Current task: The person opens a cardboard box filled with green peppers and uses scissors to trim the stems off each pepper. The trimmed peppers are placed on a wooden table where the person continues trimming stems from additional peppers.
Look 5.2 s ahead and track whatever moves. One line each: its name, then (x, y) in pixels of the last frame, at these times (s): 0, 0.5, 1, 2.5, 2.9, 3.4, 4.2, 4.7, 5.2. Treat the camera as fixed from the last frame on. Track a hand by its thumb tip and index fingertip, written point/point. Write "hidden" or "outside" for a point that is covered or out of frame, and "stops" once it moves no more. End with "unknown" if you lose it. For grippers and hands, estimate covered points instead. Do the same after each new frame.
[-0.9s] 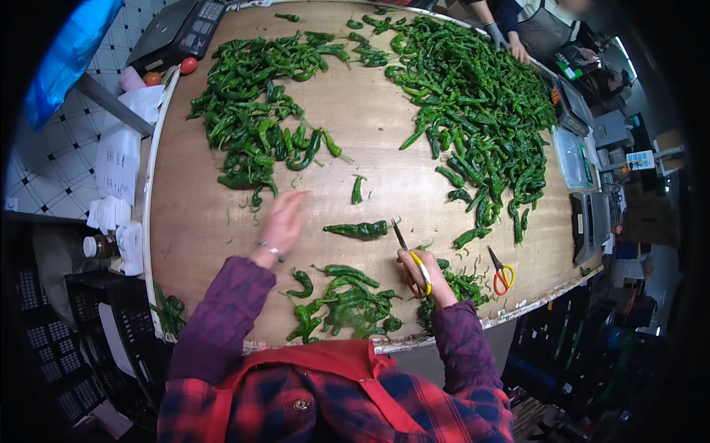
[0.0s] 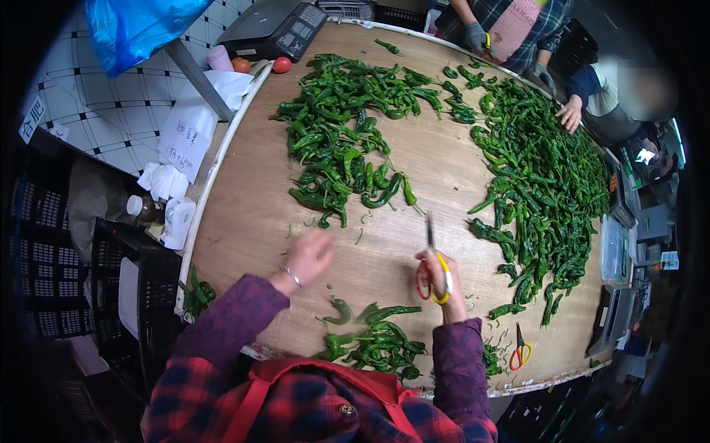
yellow and red handled scissors: (434, 271) (493, 280) (385, 311) (392, 307) (386, 296) (414, 218) (407, 237) (414, 229) (410, 265)
bunch of green peppers: hidden hidden hidden (336, 245) (334, 265) (320, 266) (366, 236) (346, 263) (263, 264)
curved green pepper: hidden (348, 254) (351, 287) (357, 291) stops
left hand: (331, 255)/(333, 243) (344, 255)/(344, 240) (351, 295)/(351, 288) (344, 253)/(337, 243) (340, 276)/(336, 265) (323, 267)/(330, 256) (364, 253)/(362, 237) (342, 280)/(343, 256) (265, 265)/(272, 253)
right hand: (431, 251)/(421, 261) (499, 257)/(486, 263) (373, 309)/(382, 309) (377, 302)/(386, 302) (372, 290)/(382, 301) (404, 210)/(415, 218) (390, 233)/(402, 245) (401, 224)/(410, 227) (403, 256)/(401, 250)

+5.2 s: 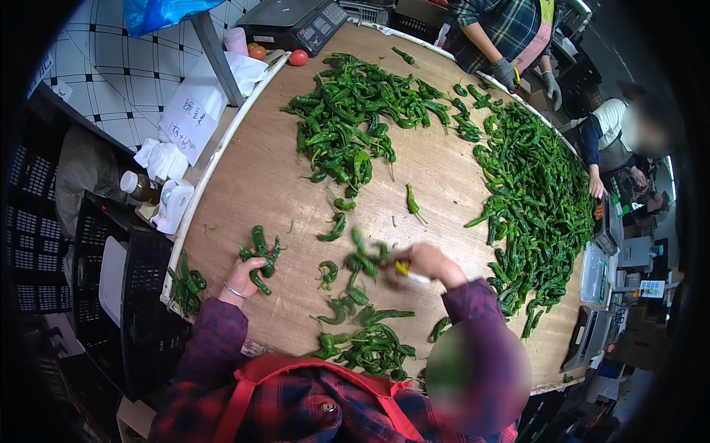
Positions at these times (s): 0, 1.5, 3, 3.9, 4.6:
yellow and red handled scissors: (406, 271) (383, 296) (387, 220) (382, 329) (397, 334)
bunch of green peppers: (261, 257) (280, 266) (283, 273) (329, 265) hidden
left hand: (263, 259)/(271, 247) (274, 263)/(287, 256) (268, 271)/(296, 260) (314, 257)/(337, 255) (447, 273)/(446, 245)
right hand: (401, 262)/(398, 256) (364, 296)/(373, 291) (372, 209)/(381, 226) (367, 325)/(362, 338) (389, 323)/(386, 334)

